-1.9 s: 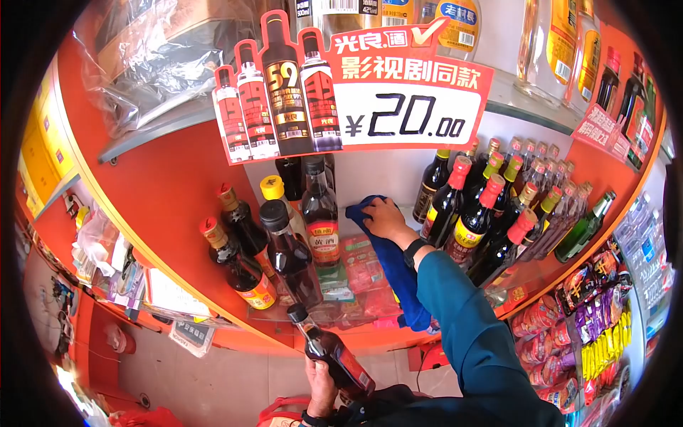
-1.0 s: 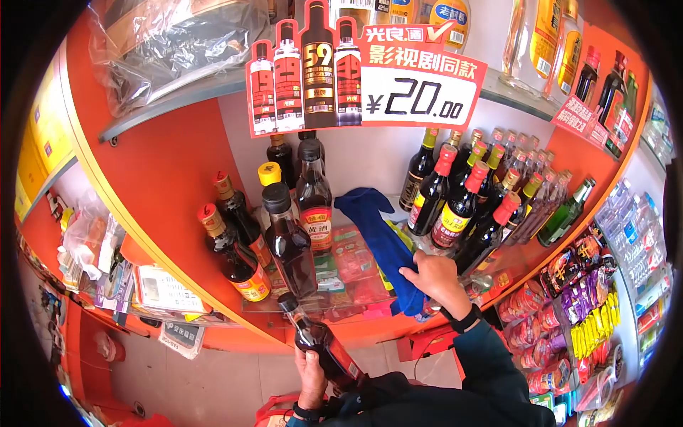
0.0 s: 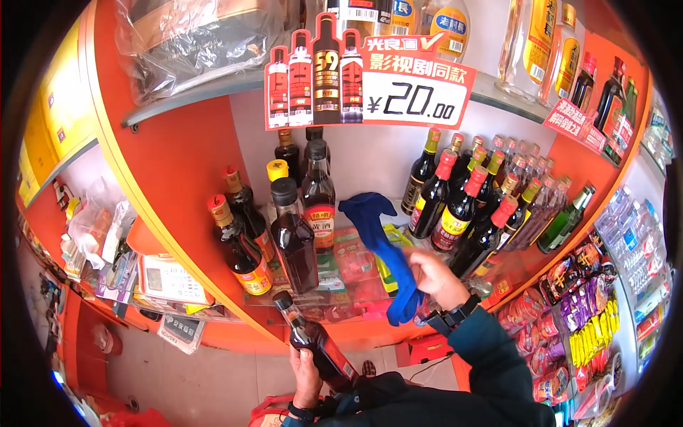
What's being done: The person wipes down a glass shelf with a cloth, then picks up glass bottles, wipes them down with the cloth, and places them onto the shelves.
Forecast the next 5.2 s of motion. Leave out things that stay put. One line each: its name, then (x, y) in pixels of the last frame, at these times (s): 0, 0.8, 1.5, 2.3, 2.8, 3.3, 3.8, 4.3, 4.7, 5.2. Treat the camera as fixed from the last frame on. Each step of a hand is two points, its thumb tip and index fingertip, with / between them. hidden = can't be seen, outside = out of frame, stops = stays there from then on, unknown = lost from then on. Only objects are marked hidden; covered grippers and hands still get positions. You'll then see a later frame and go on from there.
blue cloth: (384, 248) (377, 254) (359, 241) (381, 172) (354, 181) (354, 192) (382, 170) (373, 177) (346, 179) (372, 179)
dark bottle with black cap: (321, 348) (324, 347) (320, 349) (309, 342) (308, 337) (307, 344) (304, 342) (304, 335) (308, 335) (312, 339)
left hand: (303, 349)/(295, 326) (306, 350)/(296, 328) (302, 349)/(300, 328) (294, 345)/(289, 328) (291, 338)/(287, 322) (292, 346)/(290, 328) (292, 347)/(287, 330) (293, 338)/(287, 321) (294, 341)/(290, 323) (299, 344)/(298, 326)
right hand: (406, 258)/(394, 253) (382, 250)/(380, 236) (380, 205)/(380, 207) (373, 99)/(376, 88) (356, 149)/(359, 136) (360, 187)/(353, 174) (390, 103)/(392, 96) (384, 117)/(387, 109) (381, 118)/(382, 110) (361, 120)/(363, 111)

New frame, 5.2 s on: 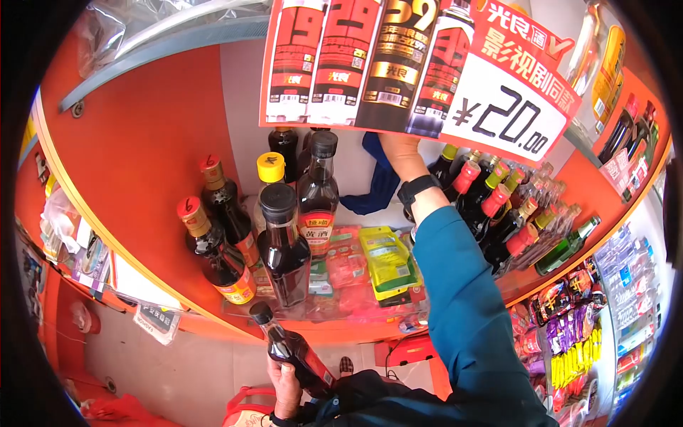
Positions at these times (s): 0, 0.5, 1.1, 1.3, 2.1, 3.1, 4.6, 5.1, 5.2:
blue cloth: (380, 181) (359, 190) (374, 191) (358, 190) (374, 184) (366, 203) (356, 278) (378, 328) (385, 271)
dark bottle with black cap: (298, 357) (299, 360) (299, 365) (294, 368) (295, 358) (304, 360) (319, 374) (308, 375) (307, 375)
left hand: (285, 364)/(282, 339) (285, 365)/(284, 343) (285, 371)/(283, 348) (281, 374)/(278, 351) (284, 360)/(278, 338) (295, 367)/(288, 339) (307, 382)/(299, 348) (294, 384)/(290, 352) (295, 383)/(293, 355)
right hand: (377, 111)/(379, 101) (354, 154)/(346, 138) (345, 196)/(337, 188) (350, 184)/(341, 174) (386, 124)/(387, 116) (355, 212)/(353, 198) (357, 295)/(339, 279) (378, 315)/(355, 305) (382, 252)/(366, 236)

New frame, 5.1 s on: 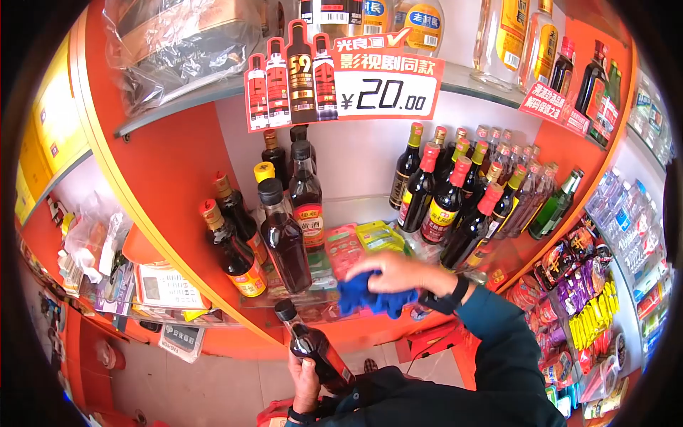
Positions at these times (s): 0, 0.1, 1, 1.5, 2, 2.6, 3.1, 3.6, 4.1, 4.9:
blue cloth: (371, 296) (372, 247) (354, 266) (369, 243) (347, 217) (385, 271) (407, 270) stops
dark bottle with black cap: (319, 353) (318, 353) (321, 347) (320, 350) (313, 352) (343, 311) (385, 211) (385, 174) (387, 165) (388, 161)
left hand: (306, 359)/(302, 336) (306, 359)/(305, 338) (310, 354)/(305, 330) (309, 355)/(305, 331) (305, 361)/(299, 335) (336, 329)/(314, 286) (388, 214)/(355, 189) (392, 169)/(366, 154) (395, 164)/(370, 149) (396, 163)/(372, 146)
right hand: (369, 283)/(348, 278) (366, 231)/(351, 221) (371, 275)/(358, 254) (380, 232)/(371, 212) (357, 222)/(347, 203) (400, 281)/(383, 262) (416, 280)/(406, 261) stops

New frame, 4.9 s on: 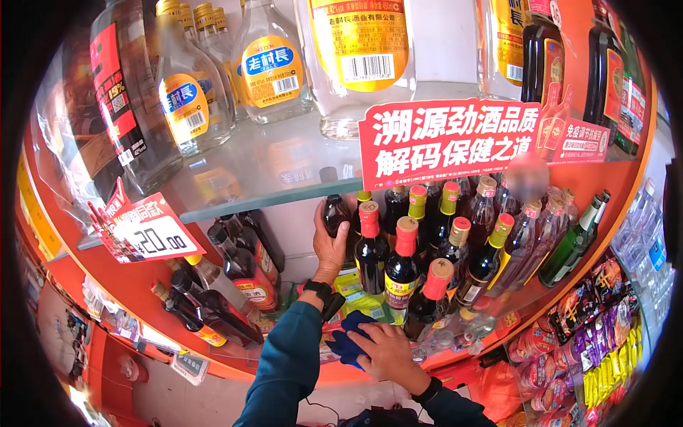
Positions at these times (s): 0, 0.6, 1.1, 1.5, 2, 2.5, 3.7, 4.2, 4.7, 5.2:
blue cloth: (351, 338) (349, 340) (349, 342) (347, 343) (347, 343) (346, 343) (351, 340) (352, 338) (352, 340) (338, 345)
dark bottle with black cap: (220, 310) (220, 310) (220, 310) (220, 310) (220, 310) (219, 312) (331, 252) (337, 240) stops
left hand: (346, 221)/(323, 203) (351, 242)/(328, 221) (351, 239)/(327, 219) (315, 294)/(295, 271) (222, 331)/(195, 321) (234, 322)/(208, 304) (345, 261)/(318, 245) (352, 251)/(324, 233) (351, 255)/(318, 234) (274, 318)/(267, 305)

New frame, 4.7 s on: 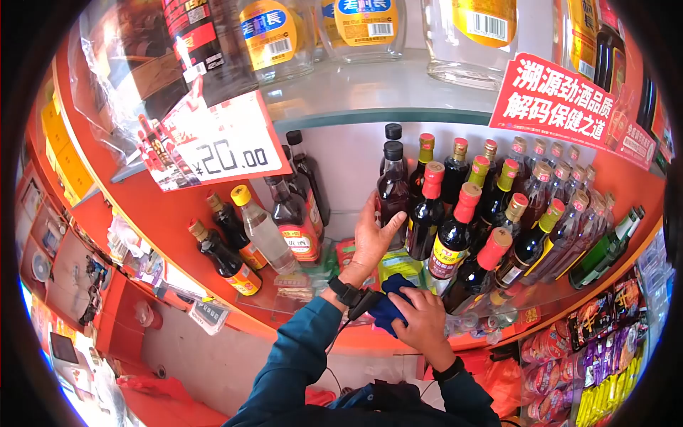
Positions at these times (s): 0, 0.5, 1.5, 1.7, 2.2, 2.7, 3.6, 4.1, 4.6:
blue cloth: (392, 303) (376, 306) (344, 227) (341, 232) (331, 282) (355, 352) (315, 306) (390, 295) (331, 324)
left hand: (404, 216)/(373, 191) (317, 270)/(310, 257) (301, 285)/(297, 276) (302, 284)/(296, 276) (298, 281)/(294, 273) (300, 278)/(295, 271) (290, 282)/(286, 274) (292, 283)/(290, 275) (295, 279)/(290, 270)
right hand: (400, 318)/(393, 295) (390, 318)/(381, 296) (344, 233)/(340, 210) (343, 239)/(339, 216) (343, 289)/(329, 268) (368, 341)/(346, 326) (319, 301)/(310, 279) (402, 285)/(401, 264) (348, 333)/(335, 311)

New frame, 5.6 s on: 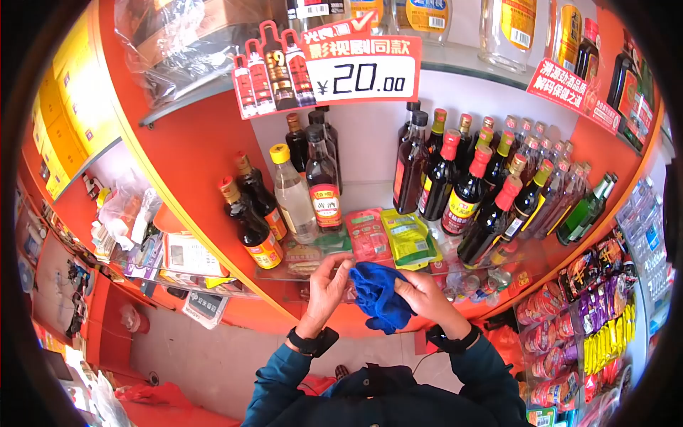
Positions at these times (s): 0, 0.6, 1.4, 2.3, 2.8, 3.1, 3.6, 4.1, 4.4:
blue cloth: (380, 296) (392, 302) (397, 325) (397, 216) (376, 228) (383, 242) (393, 257) (398, 265) (400, 267)
clear bottle with yellow cap: (293, 200) (293, 200) (293, 200) (293, 200) (293, 200) (293, 200) (294, 199) (287, 210) (298, 222)
left hand: (348, 262)/(350, 257) (374, 310)/(369, 302) (369, 289)/(366, 287) (329, 224)/(316, 213) (334, 194)/(309, 166) (314, 184)/(287, 157) (300, 170)/(269, 153) (300, 183)/(283, 180) (305, 200)/(291, 195)
right hand: (392, 284)/(383, 272) (414, 284)/(397, 279) (421, 307)/(384, 310) (420, 201)/(385, 192) (386, 211)/(366, 210) (398, 223)/(371, 216) (409, 238)/(379, 234) (423, 242)/(388, 239) (427, 243)/(390, 238)

